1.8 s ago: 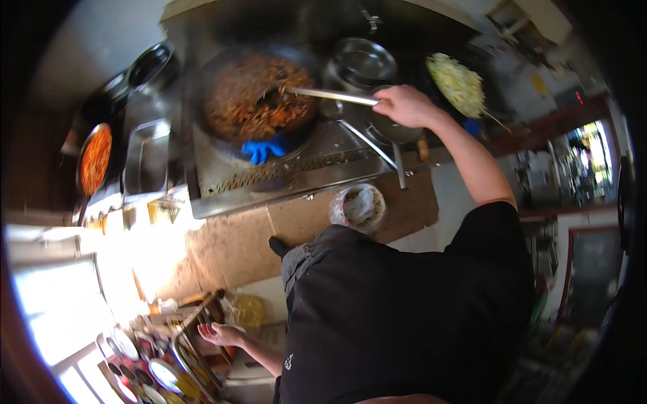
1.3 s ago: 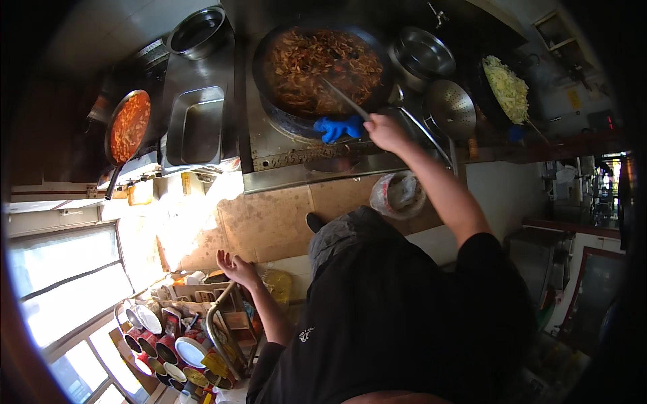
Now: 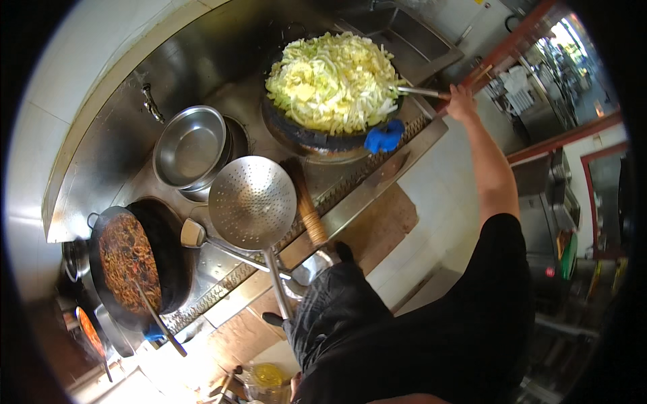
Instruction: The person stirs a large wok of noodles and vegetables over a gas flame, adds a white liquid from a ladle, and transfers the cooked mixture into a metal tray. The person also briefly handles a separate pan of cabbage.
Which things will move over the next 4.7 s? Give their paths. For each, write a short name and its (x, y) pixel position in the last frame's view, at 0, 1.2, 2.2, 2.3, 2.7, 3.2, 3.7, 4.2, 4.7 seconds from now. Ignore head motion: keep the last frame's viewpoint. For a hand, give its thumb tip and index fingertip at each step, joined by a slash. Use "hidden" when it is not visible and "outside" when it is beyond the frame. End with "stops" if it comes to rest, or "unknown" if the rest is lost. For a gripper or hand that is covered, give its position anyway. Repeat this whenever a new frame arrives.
long steel ladle with wooden grip: (425, 93) (402, 32) (430, 53) (416, 65) (419, 45) (428, 54) (436, 73) (452, 79) (444, 113)
left hand: (303, 372)/(304, 369) (349, 324)/(348, 320) (385, 218)/(380, 215) (390, 202)/(386, 200) (378, 130)/(387, 132) (384, 135)/(387, 132) (386, 134)/(391, 131) (385, 128)/(395, 129) (387, 161)/(393, 162)
right hand: (448, 107)/(451, 89) (434, 4)/outside (454, 81)/(456, 86) (445, 98)/(446, 101) (446, 78)/(446, 78) (454, 93)/(452, 92) (467, 121)/(465, 117) (491, 99)/(487, 90) (492, 126)/(495, 133)

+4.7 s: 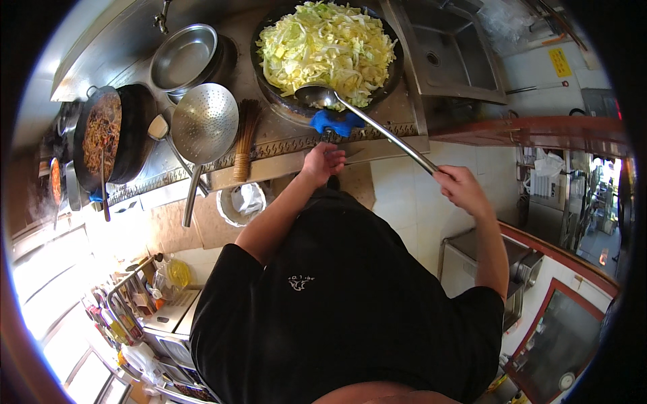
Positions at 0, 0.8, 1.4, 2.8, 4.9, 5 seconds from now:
long steel ladle with wooden grip: (379, 129) (275, 132) (284, 155) stops
left hand: (328, 144)/(336, 148) (262, 229)/(267, 225) (262, 274)/(264, 271) (99, 277)/(100, 273) (41, 247)/(43, 243) (43, 243)/(45, 240)
right hand: (439, 175)/(440, 184) (304, 170)/(311, 172) (264, 213)/(263, 203) (31, 261)/(30, 258) (43, 271)/(39, 262) (47, 274)/(44, 265)

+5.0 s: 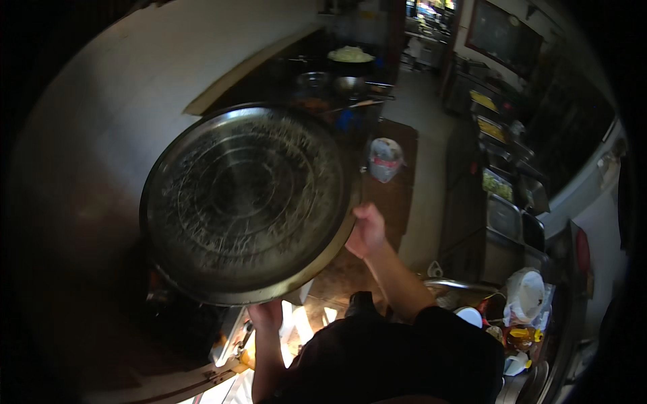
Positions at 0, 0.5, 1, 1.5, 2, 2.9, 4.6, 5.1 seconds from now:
large round metal lid: (249, 202) (335, 169) (339, 122) (342, 56) (347, 32) (344, 61) stops
left hand: (257, 287)/(261, 269) (299, 212)/(301, 208) (320, 152)/(322, 151) (346, 56)/(346, 56) (340, 23)/(338, 25) (345, 52)/(341, 54) unknown
right hand: (357, 211)/(334, 199) (415, 190)/(399, 179) (411, 168)/(412, 171) (439, 175)/(442, 182) (452, 146)/(451, 148) (438, 101)/(437, 103) (404, 83)/(405, 85) (398, 102)/(398, 103)

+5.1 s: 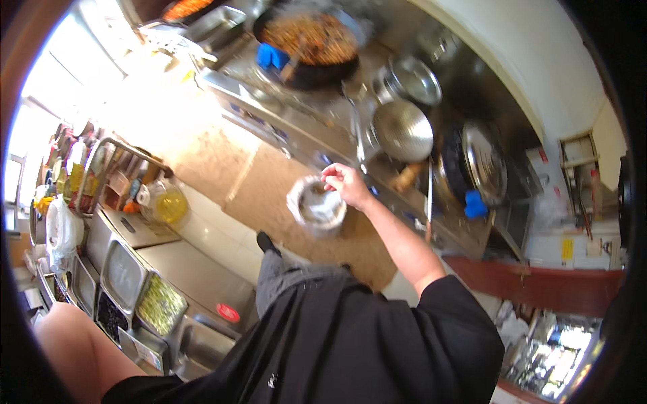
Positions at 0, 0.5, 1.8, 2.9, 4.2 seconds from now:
long steel ladle: (293, 63) (309, 54) (317, 23) (314, 25) (337, 21)
right hand: (326, 180)/(324, 179) (306, 71)/(311, 74) (341, 42)/(346, 36) (308, 66)/(307, 70) (335, 42)/(340, 52)

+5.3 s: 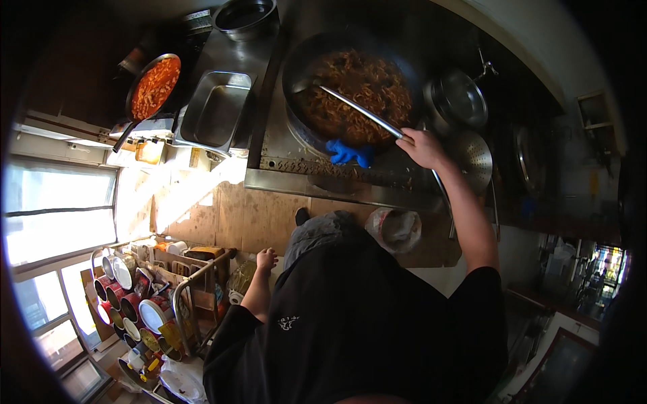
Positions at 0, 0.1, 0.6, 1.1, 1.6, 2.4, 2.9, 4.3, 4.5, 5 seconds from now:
long steel ladle: (356, 108) (368, 123) (437, 137) (451, 151) (419, 99) (418, 138) (418, 109) (376, 117) (380, 121) (392, 116)
left hand: (272, 249)/(275, 250) (274, 249)/(277, 251) (320, 191)/(322, 196) (352, 147)/(358, 152) (353, 144)/(365, 159) (279, 222)/(281, 225) (275, 221)/(276, 222) (269, 244)/(271, 246) (272, 237)/(274, 238) (278, 234)/(280, 235)
right hand: (399, 142)/(404, 140) (416, 155)/(416, 145) (483, 175)/(482, 159) (491, 188)/(493, 178) (463, 134)/(465, 125) (421, 181)/(417, 190) (422, 150)/(425, 153) (393, 147)/(399, 148) (400, 150)/(404, 155) (433, 155)/(437, 145)

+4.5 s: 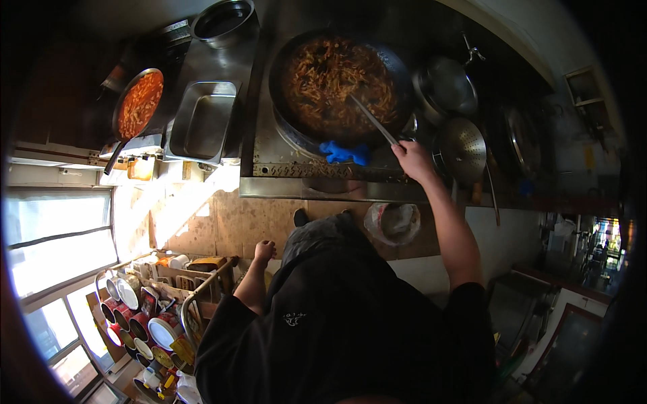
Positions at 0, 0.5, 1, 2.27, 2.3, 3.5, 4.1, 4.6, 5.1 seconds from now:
long steel ladle: (371, 118) (383, 112) (367, 108) (393, 138) (386, 135) (133, 296) stops
left hand: (273, 243)/(275, 244) (278, 239)/(280, 240) (271, 244)/(274, 245) (286, 295)/(299, 292) (288, 298)/(300, 296) (178, 317)/(174, 316) stops
right hand: (394, 146)/(398, 150) (428, 149)/(431, 139) (396, 171)/(393, 163) (401, 152)/(391, 166) (396, 150)/(389, 167) (141, 292)/(144, 284) (137, 281)/(143, 288) (140, 283)/(145, 290) (140, 287)/(146, 293)

